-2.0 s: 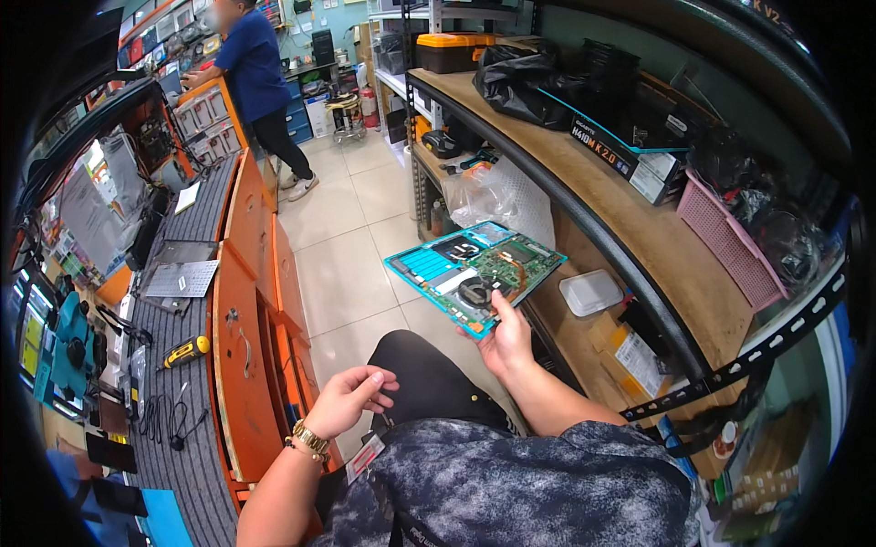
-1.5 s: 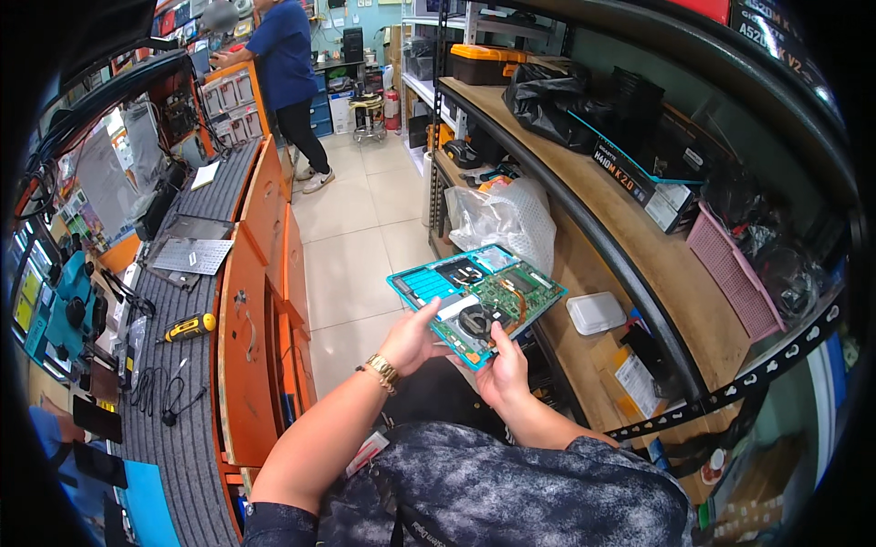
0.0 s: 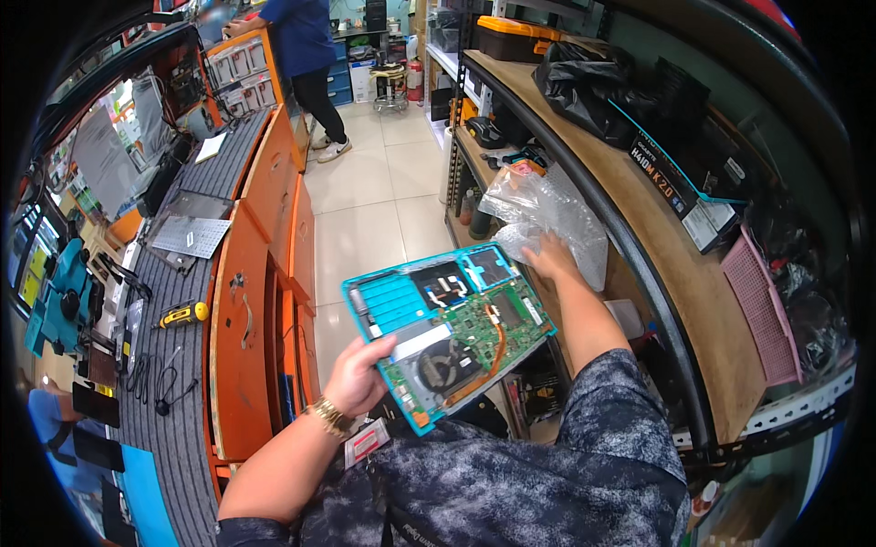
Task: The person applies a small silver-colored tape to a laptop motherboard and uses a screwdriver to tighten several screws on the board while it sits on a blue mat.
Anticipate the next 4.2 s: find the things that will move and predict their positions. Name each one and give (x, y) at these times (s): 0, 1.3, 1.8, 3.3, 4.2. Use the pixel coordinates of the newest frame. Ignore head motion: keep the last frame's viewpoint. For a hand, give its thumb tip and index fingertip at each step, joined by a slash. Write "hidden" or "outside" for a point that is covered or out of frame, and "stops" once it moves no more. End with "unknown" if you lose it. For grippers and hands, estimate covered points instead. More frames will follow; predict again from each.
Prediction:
open teal laptop with exposed motherboard: (449, 330) (269, 371) (254, 372) (219, 496) (185, 520)
silver foil-covered drive bracket: (486, 265) (279, 265) (258, 270) (192, 411) (154, 465)
clear bubble wrap bag: (545, 216) (564, 224) (564, 224) (564, 224) hidden
left hand: (388, 335)/(404, 324) (177, 431)/(202, 406) (176, 438)/(196, 410) outside/(187, 525) outside
right hand: (524, 250)/(537, 236) (663, 134)/(649, 143) (662, 136)/(654, 142) (219, 362)/(226, 390) (153, 435)/(165, 432)

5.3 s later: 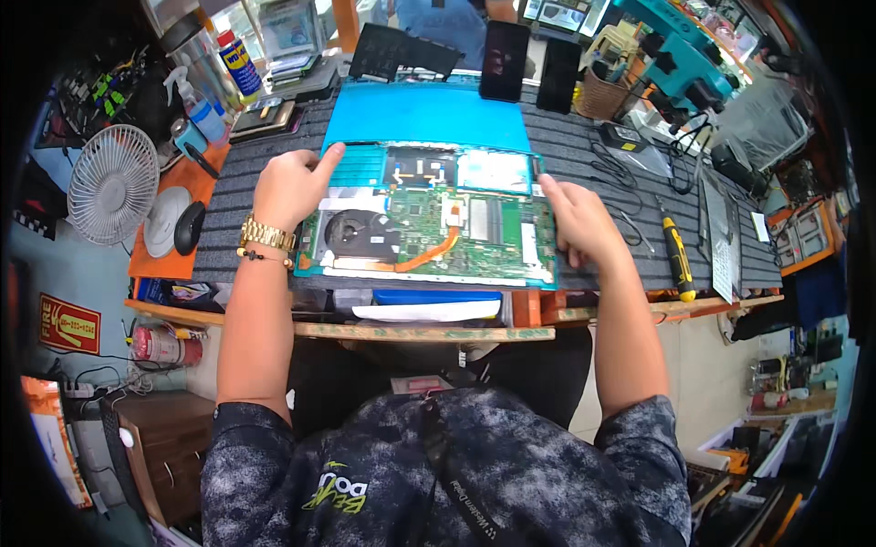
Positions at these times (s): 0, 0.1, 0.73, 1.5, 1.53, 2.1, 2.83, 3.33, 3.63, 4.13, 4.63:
left hand: (342, 149)/(315, 173) (338, 147)/(315, 171) (432, 150)/(425, 142) (440, 215)/(461, 193) (439, 216)/(461, 194) (443, 213)/(460, 196) (448, 208)/(462, 193) (451, 191)/(453, 186) (452, 176)/(456, 165) (462, 175)/(467, 152) (462, 169)/(472, 149)
right hand: (545, 179)/(552, 216) (541, 178)/(549, 213) (500, 144)/(511, 132) (518, 192)/(510, 153) (518, 193)/(510, 154) (518, 191)/(512, 152) (516, 185)/(511, 152) (512, 186)/(509, 152) (515, 196)/(509, 151) (513, 196)/(508, 150) (494, 184)/(494, 153)

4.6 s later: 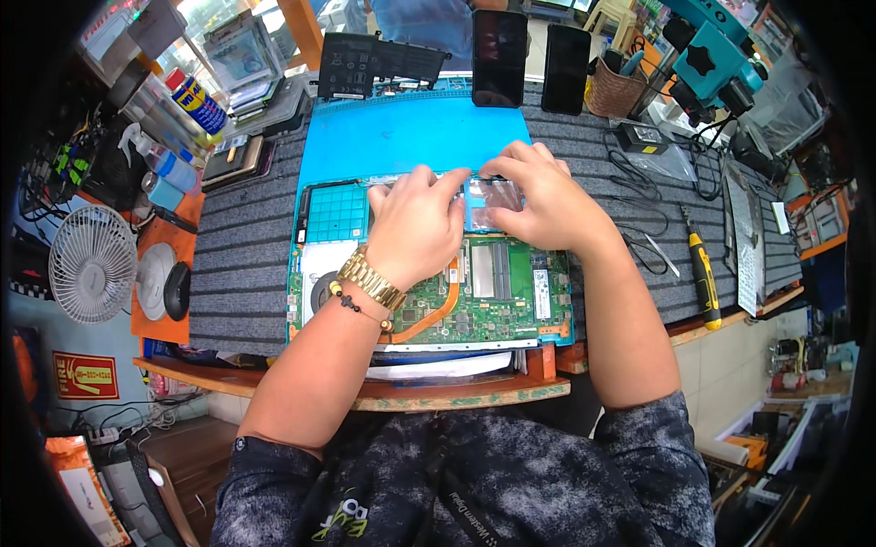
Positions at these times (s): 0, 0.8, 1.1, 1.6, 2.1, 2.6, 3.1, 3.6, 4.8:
silver foil-covered drive bracket: (498, 204) (498, 202) (497, 201) (491, 196) (542, 152) (454, 98) (425, 118) (424, 110) (422, 99)
left hand: (455, 203)/(465, 176) (452, 192)/(463, 172) (454, 194)/(459, 173) (451, 200)/(444, 209) (495, 244)/(469, 253) (510, 250)/(486, 263) (499, 231)/(481, 250) (505, 237)/(487, 254) (409, 176)/(399, 193)
right hand: (493, 217)/(490, 178) (493, 193)/(491, 170) (489, 180)/(495, 174) (491, 165)/(495, 163) (552, 126)/(538, 133) (463, 78)/(457, 80) (409, 134)/(443, 88) (426, 132)/(443, 87) (536, 121)/(543, 88)

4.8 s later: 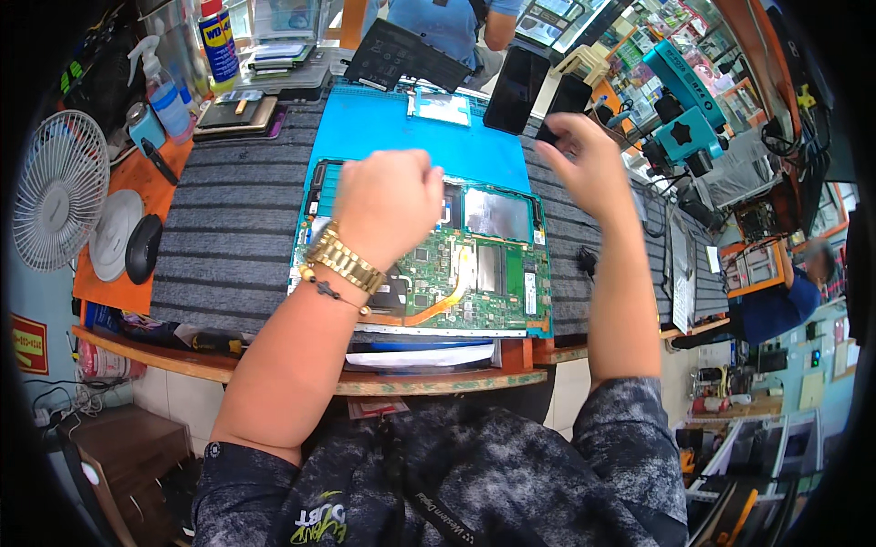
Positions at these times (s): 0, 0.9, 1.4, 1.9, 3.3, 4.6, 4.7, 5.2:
thin metal pry tool: hidden hidden hidden (617, 275) (498, 182) (448, 220) (447, 221) (442, 227)
left hand: (435, 173)/(418, 187) (391, 215)/(383, 205) (382, 183)/(358, 185) (354, 172)/(338, 167) (396, 233)/(394, 225) (396, 219)/(392, 218) stops
right hand: (541, 151)/(552, 126) (638, 282)/(649, 271) (631, 269)/(643, 259) (617, 269)/(621, 268) (491, 191)/(491, 193) (441, 234)/(444, 224) stops

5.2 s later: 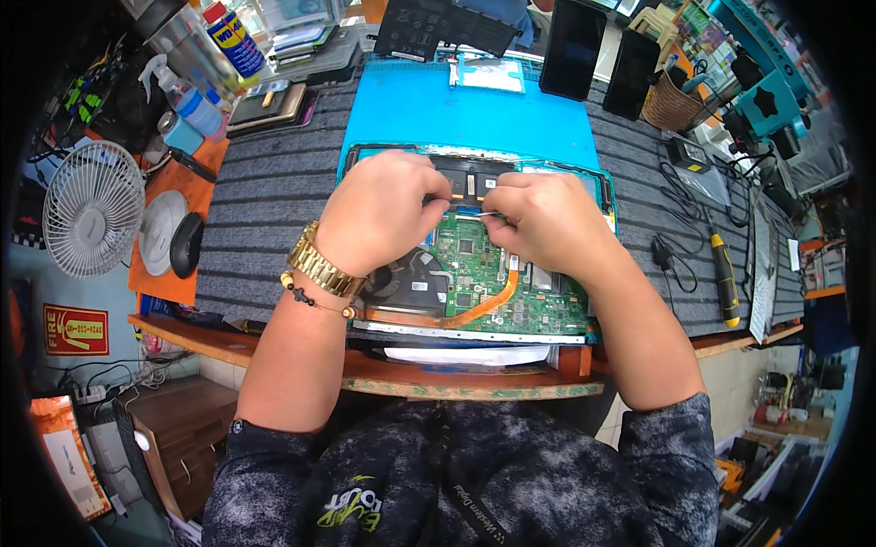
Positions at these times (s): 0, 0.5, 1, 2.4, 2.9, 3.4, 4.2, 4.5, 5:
thin metal pry tool: (489, 213) (607, 147) (688, 254) stops
metal tweezers: hidden hidden hidden (521, 197) (488, 199) (459, 198) (464, 198) (504, 205) (502, 209)
left hand: (440, 203)/(437, 200) (438, 203)/(434, 196) (435, 200)/(428, 195) (445, 207)/(440, 201) (439, 207)/(440, 199) (438, 204)/(438, 196) (448, 197)/(443, 189) (465, 208)/(467, 196) (471, 210)/(468, 199)
right hand: (495, 221)/(497, 213) (606, 154)/(607, 149) (709, 243)/(715, 237) (525, 204)/(520, 196) (508, 206)/(496, 195) (495, 217)/(475, 205) (497, 212)/(482, 201) (532, 210)/(518, 200) (522, 214)/(511, 206)

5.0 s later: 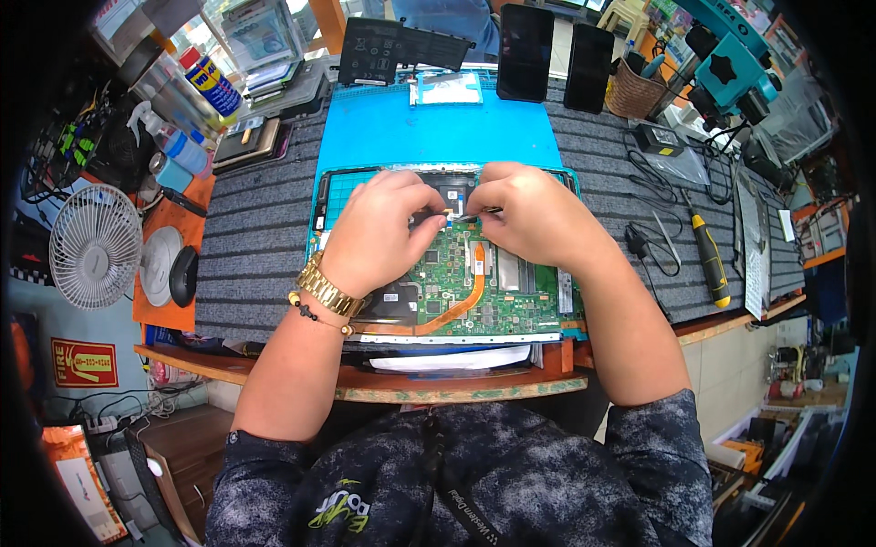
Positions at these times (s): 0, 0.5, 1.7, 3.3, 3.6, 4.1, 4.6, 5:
metal tweezers: (468, 217) (466, 214) (586, 172) (554, 225) (552, 222) (546, 218) stops
left hand: (438, 222)/(434, 211) (441, 220)/(431, 211) (452, 247)/(445, 225) unknown
right hand: (488, 220)/(477, 214) (486, 218)/(476, 211) (580, 197)/(579, 191) (551, 247)/(553, 232) (550, 243)/(556, 232) (548, 240)/(556, 231) (548, 242)/(551, 229) (544, 239)/(547, 225)

